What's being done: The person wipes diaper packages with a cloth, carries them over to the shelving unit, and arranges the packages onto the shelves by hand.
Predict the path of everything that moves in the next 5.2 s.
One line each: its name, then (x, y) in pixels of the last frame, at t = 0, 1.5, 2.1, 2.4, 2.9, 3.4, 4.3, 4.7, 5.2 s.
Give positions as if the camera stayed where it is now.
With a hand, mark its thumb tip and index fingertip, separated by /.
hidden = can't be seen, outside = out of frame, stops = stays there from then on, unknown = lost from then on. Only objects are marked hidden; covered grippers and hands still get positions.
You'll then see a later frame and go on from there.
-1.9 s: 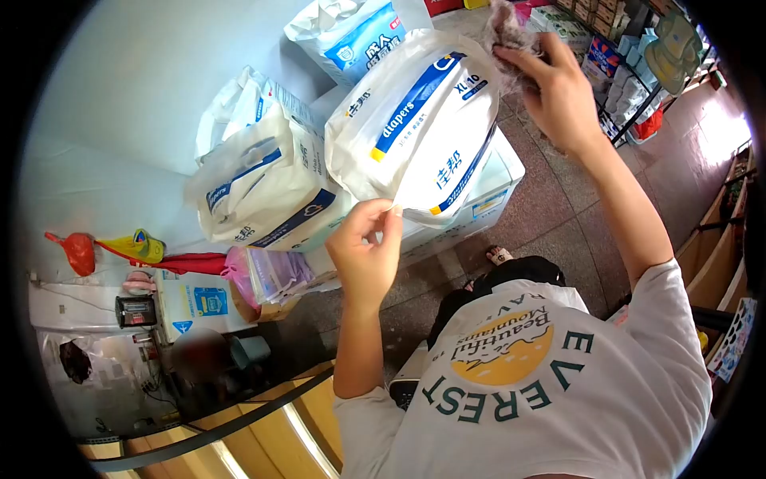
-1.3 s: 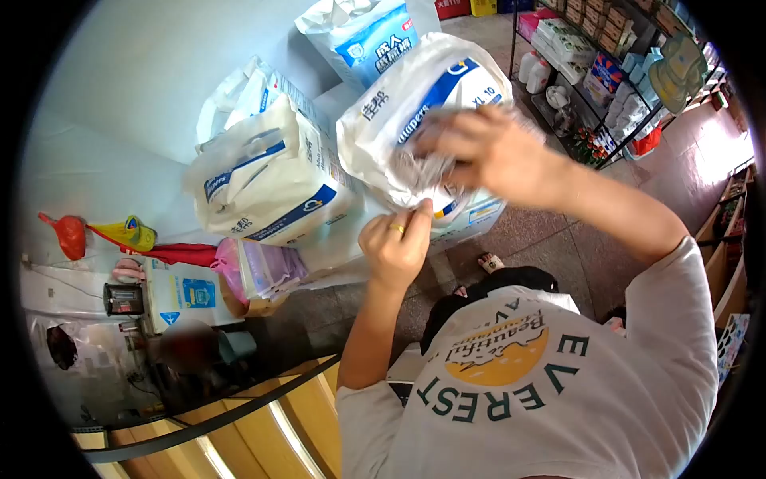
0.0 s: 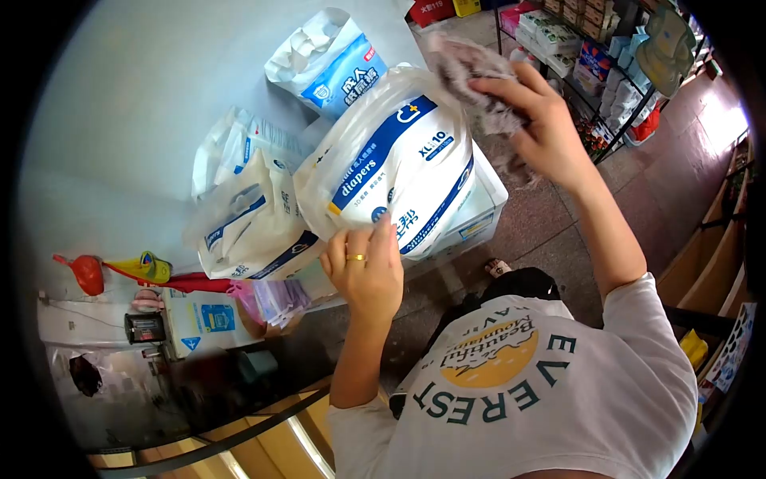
gray-brown cleaning cloth: (476, 81) (468, 103) (434, 235) (386, 220) (444, 153) (470, 132) (449, 167) (401, 272) (519, 142)
white diaper package with dark blue stripe: (389, 165) (403, 156) (386, 161) (385, 158) (378, 165) (390, 154) (397, 154) (393, 159) (412, 161)
left hand: (392, 230)/(382, 218) (360, 178)/(353, 186) (344, 173)/(344, 161) (348, 169)/(344, 168) (347, 160)/(346, 150) (344, 157)/(342, 157) (369, 157)/(360, 153) (371, 158)/(358, 152) (380, 211)/(367, 205)
right hand: (513, 120)/(483, 85) (478, 112)/(474, 79) (445, 250)/(438, 246) (385, 259)/(375, 255) (457, 142)/(449, 126) (466, 139)/(479, 110) (439, 187)/(451, 163) (413, 289)/(404, 273) (528, 131)/(509, 129)

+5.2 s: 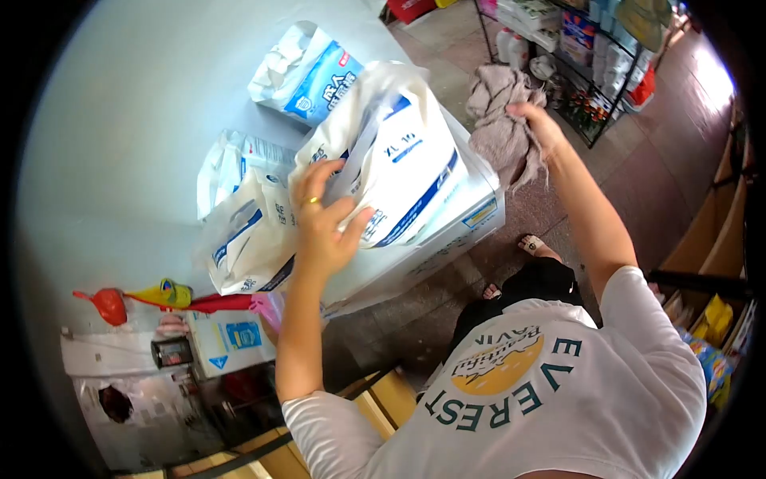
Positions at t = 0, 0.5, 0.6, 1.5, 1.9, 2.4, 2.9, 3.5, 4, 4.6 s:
gray-brown cleaning cloth: (503, 120) (431, 66) (404, 71) (438, 189) (437, 54) (367, 147) (381, 53) (420, 106) (376, 63) (434, 171)
white diaper package with dark blue stripe: (389, 156) (368, 151) (369, 146) (369, 150) (387, 113) (367, 114) (397, 123) (396, 126) (409, 131) (383, 114)
left hand: (364, 209)/(351, 206) (363, 220)/(335, 212) (409, 192)/(382, 188) (390, 191)/(390, 192) (437, 171)/(429, 164) (442, 193)/(421, 187) (446, 182)/(433, 176) (423, 185)/(421, 193) (424, 179)/(418, 186) (425, 180)/(422, 183)
right hand: (508, 107)/(492, 109) (429, 38)/(414, 50) (389, 37)/(372, 49) (455, 190)/(449, 189) (442, 61)/(432, 47) (411, 152)/(380, 153) (388, 54)/(373, 46) (426, 119)/(421, 102) (403, 101)/(392, 80) (466, 201)/(451, 174)

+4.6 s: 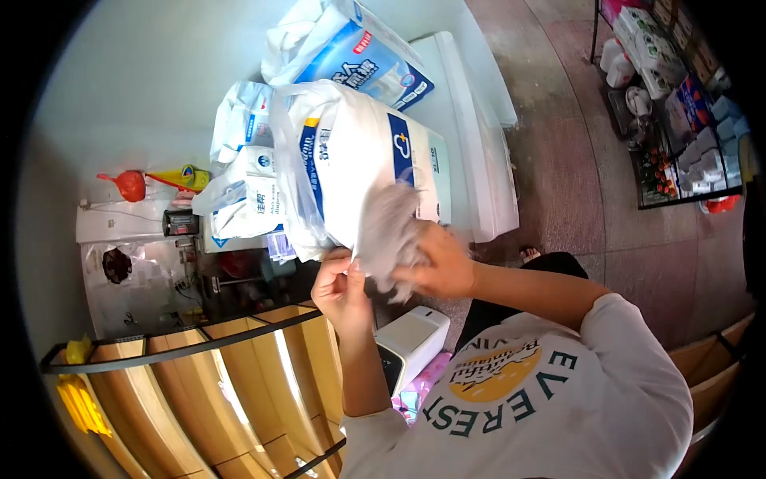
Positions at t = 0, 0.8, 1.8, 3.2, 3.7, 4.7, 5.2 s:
gray-brown cleaning cloth: (389, 237) (383, 101) (460, 140) (366, 156) (477, 101) (253, 197) (297, 211)
white diaper package with dark blue stripe: (353, 165) (344, 188) (354, 173) (337, 142) (344, 137) (306, 168) (327, 165)
left hand: (357, 265)/(355, 262) (422, 243)/(375, 230) (429, 233)/(398, 222) (397, 195)/(335, 196) (469, 189)/(379, 174) (274, 166)/(278, 167) (278, 175)/(291, 174)
right hand: (409, 275)/(394, 258) (338, 91)/(331, 82) (430, 118)/(433, 107) (432, 183)/(390, 187) (471, 84)/(440, 63) (270, 216)/(247, 192) (320, 237)/(300, 228)

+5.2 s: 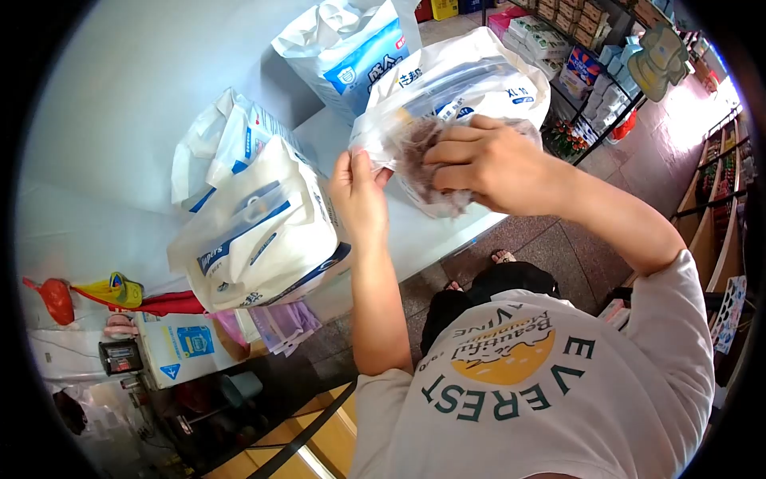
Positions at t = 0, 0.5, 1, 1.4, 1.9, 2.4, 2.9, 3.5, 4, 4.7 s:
gray-brown cleaning cloth: (429, 165) (379, 136) (473, 98) (421, 137) (543, 119) (513, 178) (564, 70) (416, 84) outside (309, 96)
white diaper package with dark blue stripe: (455, 108) (443, 101) (452, 88) (452, 106) (452, 119) (454, 110) (479, 98) (461, 107) (442, 101) (435, 133)
left hand: (357, 149)/(374, 147) (340, 150)/(349, 157) (372, 139)/(385, 146) (351, 134)/(368, 141) (357, 153)/(378, 153) (358, 154)/(382, 158) (453, 141)/(449, 130) (491, 138)/(473, 117) (460, 120)/(439, 94) (191, 301)/(182, 309)
right hand: (468, 187)/(445, 180) (400, 162)/(376, 144) (398, 151)/(392, 138) (439, 154)/(418, 155) (563, 144)/(547, 126) (517, 209)/(498, 199) (575, 74)/(559, 40) (414, 136)/(398, 146) outside (314, 80)/(286, 62)

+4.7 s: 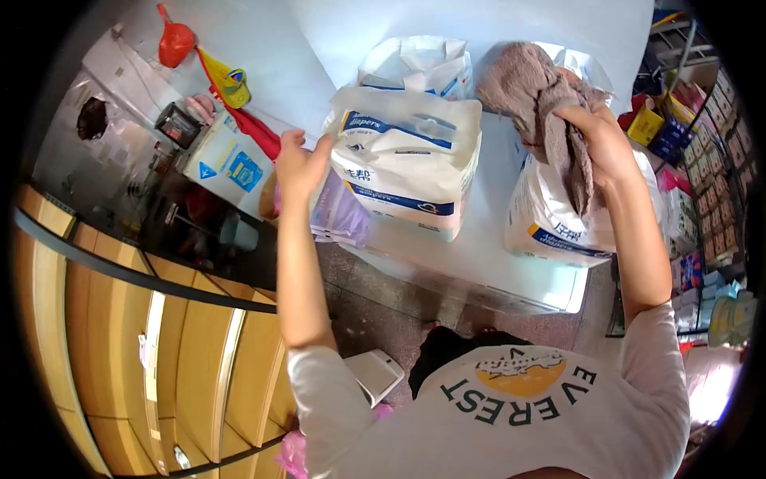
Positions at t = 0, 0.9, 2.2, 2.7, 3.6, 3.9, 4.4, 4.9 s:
gray-brown cleaning cloth: (541, 108) (374, 181) (411, 166) (417, 183) (376, 139) (509, 178) (460, 138) (516, 133)
white diaper package with dark blue stripe: (405, 162) (420, 163) (410, 173) (426, 174) (430, 177) (429, 181) (423, 178) (420, 176)
left hand: (318, 134)/(300, 133) (334, 186)/(336, 197) (332, 172)/(325, 170) (329, 175)/(330, 182) (336, 181)/(325, 195) (335, 190)/(324, 203) (330, 191)/(321, 206) (342, 167)/(343, 149)
right hand: (554, 104)/(544, 77) (333, 199)/(324, 191) (413, 156)/(393, 136) (364, 205)/(347, 195) (376, 176)/(363, 159) (506, 147)/(493, 127) (435, 160)/(425, 137) (535, 107)/(510, 67)

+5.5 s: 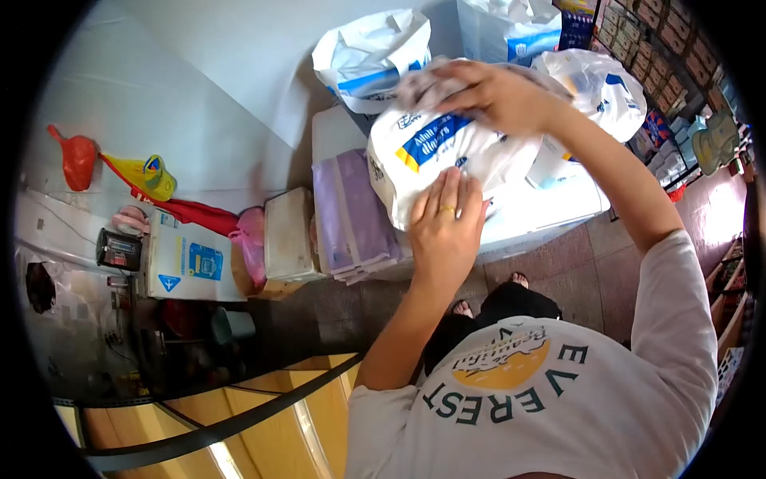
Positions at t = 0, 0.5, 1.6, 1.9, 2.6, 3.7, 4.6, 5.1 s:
gray-brown cleaning cloth: (437, 86) (420, 128) (362, 114) (373, 95) (419, 110) (374, 133) (457, 97) (546, 97)
white diaper package with dark blue stripe: (449, 156) (461, 143) (449, 172) (442, 175) (447, 171) (457, 173) (461, 159) (436, 148)
left hand: (482, 203)/(474, 182) (473, 215)/(472, 200) (364, 160)/(373, 164) (347, 171)/(363, 163) (369, 143)/(363, 159) (363, 155)/(376, 159) (367, 154)/(376, 156) (335, 109)/(344, 115)
right hand: (472, 110)/(441, 108) (418, 175)/(382, 173) (393, 122)/(374, 119) (389, 105)/(373, 102) (447, 121)/(432, 104) (406, 138)/(368, 127) (429, 120)/(394, 102) (562, 85)/(539, 58)

